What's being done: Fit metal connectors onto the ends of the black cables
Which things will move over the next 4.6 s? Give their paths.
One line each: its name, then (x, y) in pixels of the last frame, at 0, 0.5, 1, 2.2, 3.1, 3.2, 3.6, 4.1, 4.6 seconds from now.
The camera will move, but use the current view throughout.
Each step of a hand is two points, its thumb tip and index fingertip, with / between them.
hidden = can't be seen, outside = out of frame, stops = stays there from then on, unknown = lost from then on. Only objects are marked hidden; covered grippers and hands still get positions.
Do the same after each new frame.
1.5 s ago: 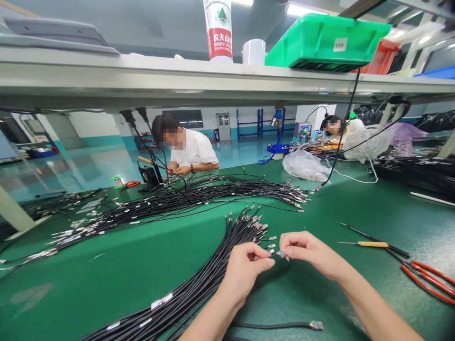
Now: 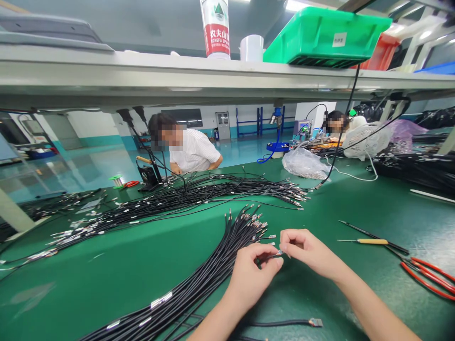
black cable with metal connector: (277, 254) (277, 253) (290, 286) (309, 338) hidden hidden hidden hidden hidden
black cable with metal connector: hidden hidden (268, 251) (274, 251) (279, 257) stops
left hand: (280, 260)/(282, 257) (278, 255)/(280, 267) (286, 293)/(290, 292) (270, 262)/(270, 256) (280, 261)/(282, 263) (280, 261)/(282, 264) (280, 261)/(280, 265) (279, 260)/(280, 268) (282, 267)/(282, 263)
right hand: (280, 246)/(290, 256) (279, 247)/(288, 258) (298, 272)/(300, 279) (279, 244)/(287, 255) (278, 248)/(288, 263) (278, 248)/(288, 263) stops

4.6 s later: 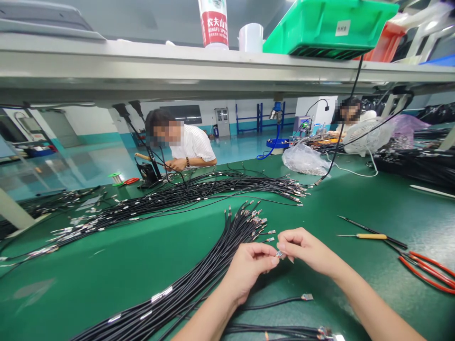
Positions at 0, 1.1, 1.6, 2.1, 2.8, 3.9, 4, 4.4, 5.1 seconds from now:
black cable with metal connector: (279, 255) (302, 334) (305, 310) stops
black cable with metal connector: hidden (268, 246) (274, 254) (276, 251) (277, 252) (277, 253) (276, 253) (277, 253) (283, 275)
left hand: (281, 261)/(280, 258) outside (272, 260)/(275, 257) (275, 256)/(277, 262) (281, 256)/(280, 255) (275, 259)/(278, 260) (275, 259)/(278, 260) (275, 259)/(278, 260) (276, 284)/(280, 284)
right hand: (277, 245)/(290, 259) (275, 251)/(267, 248) (277, 249)/(280, 258) (280, 249)/(288, 256) (280, 250)/(290, 257) (281, 250)/(290, 258) (281, 251)/(290, 259) (282, 252)/(290, 259) (284, 251)/(286, 259)

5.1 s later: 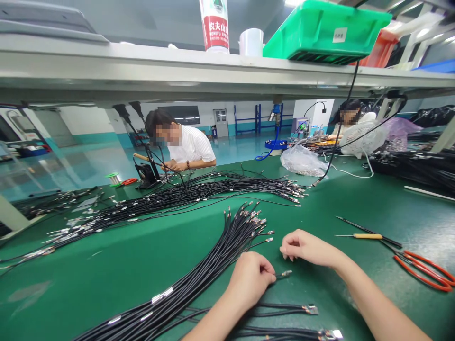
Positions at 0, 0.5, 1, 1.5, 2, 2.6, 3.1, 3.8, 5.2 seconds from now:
black cable with metal connector: (283, 275) (301, 320) (305, 313) (305, 313) (305, 313) (305, 313) (305, 313) (305, 313) hidden
black cable with metal connector: (267, 241) (271, 247) (276, 246) (276, 250) (278, 248) (279, 249) (279, 250) (277, 251) (286, 252)
left hand: (276, 284)/(280, 284) (288, 314)/(301, 322) (265, 260)/(266, 249) (276, 257)/(281, 252) (279, 254)/(281, 254) (279, 253)/(282, 259) (279, 254)/(281, 257) (275, 254)/(278, 260) (286, 257)/(283, 264)
right hand: (284, 251)/(286, 259) (279, 246)/(279, 249) (282, 244)/(282, 246) (280, 243)/(283, 249) (278, 239)/(290, 254) (277, 241)/(290, 257) (276, 242)/(289, 258) (276, 242)/(288, 257) (340, 213)/(334, 213)

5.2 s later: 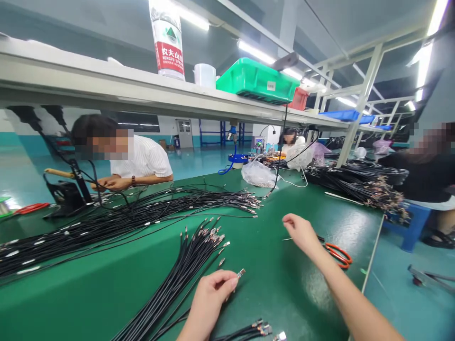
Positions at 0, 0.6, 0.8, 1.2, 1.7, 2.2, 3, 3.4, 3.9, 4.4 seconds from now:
orange-handled scissors: (336, 254) (332, 261) (349, 274) (292, 282) (269, 295) stops
black cable with metal connector: (240, 274) (241, 281) (241, 284) (245, 293) (249, 301) stops
left hand: (241, 279)/(240, 286) (241, 285)/(242, 292) (242, 288)/(243, 294) (243, 295)/(247, 296) (246, 302)/(251, 305) (248, 305)/(252, 306) stops
right hand: (286, 224)/(282, 224) (336, 260)/(338, 265) (348, 275)/(360, 282) (294, 285)/(291, 267) (274, 301)/(268, 287) (274, 300)/(270, 290) (275, 301)/(270, 293) (274, 301)/(269, 293) (274, 301)/(271, 293) (271, 305)/(269, 296)

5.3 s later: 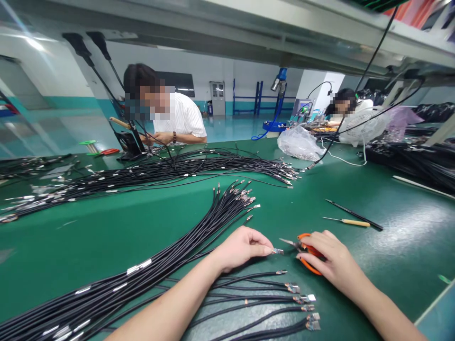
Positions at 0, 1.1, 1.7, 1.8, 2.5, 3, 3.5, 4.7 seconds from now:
orange-handled scissors: (306, 252) (286, 230) (288, 229) (289, 234) (305, 220) (303, 219) (309, 224) (309, 224)
black cable with metal connector: (277, 251) (270, 235) (271, 236) (273, 241) (283, 295) hidden hidden hidden
left hand: (276, 254)/(275, 255) (273, 237)/(271, 240) (270, 244)/(273, 242) (267, 246)/(273, 245) (275, 292)/(277, 298) (253, 241)/(256, 239) (260, 241)/(266, 245) (270, 242)/(270, 245)
right hand: (302, 256)/(301, 249) (273, 233)/(279, 226) (276, 233)/(282, 226) (277, 236)/(282, 229) (309, 222)/(304, 222) (295, 220)/(290, 217) (273, 232)/(274, 244) (272, 238)/(276, 248)

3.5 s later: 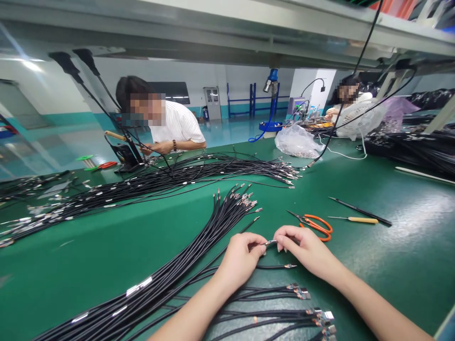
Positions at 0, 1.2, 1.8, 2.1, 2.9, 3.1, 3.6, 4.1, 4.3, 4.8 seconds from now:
orange-handled scissors: (314, 225) (314, 225) (314, 225) (314, 225) (314, 225) (314, 225) (314, 225) (307, 224) (304, 230) (298, 240)
black cable with metal connector: (270, 242) (274, 246) (272, 245) (272, 247) (272, 246) (272, 246) (272, 247) (269, 242) (271, 247) (271, 254)
left hand: (266, 248)/(272, 251) (276, 249)/(276, 252) (273, 250)/(275, 252) (272, 251)/(274, 252) (273, 253)/(272, 248) (274, 254)/(271, 247) (273, 254)/(272, 250) (271, 246)/(269, 250) (272, 252)/(271, 253) (270, 258)/(272, 256)
right hand: (278, 237)/(280, 250) (277, 244)/(282, 255) (278, 244)/(282, 254) (278, 246)/(282, 255) (278, 245)/(282, 254) (277, 244)/(281, 253) (276, 244)/(281, 254) (314, 226)/(309, 223) (317, 232)/(303, 226) (294, 244)/(289, 237)

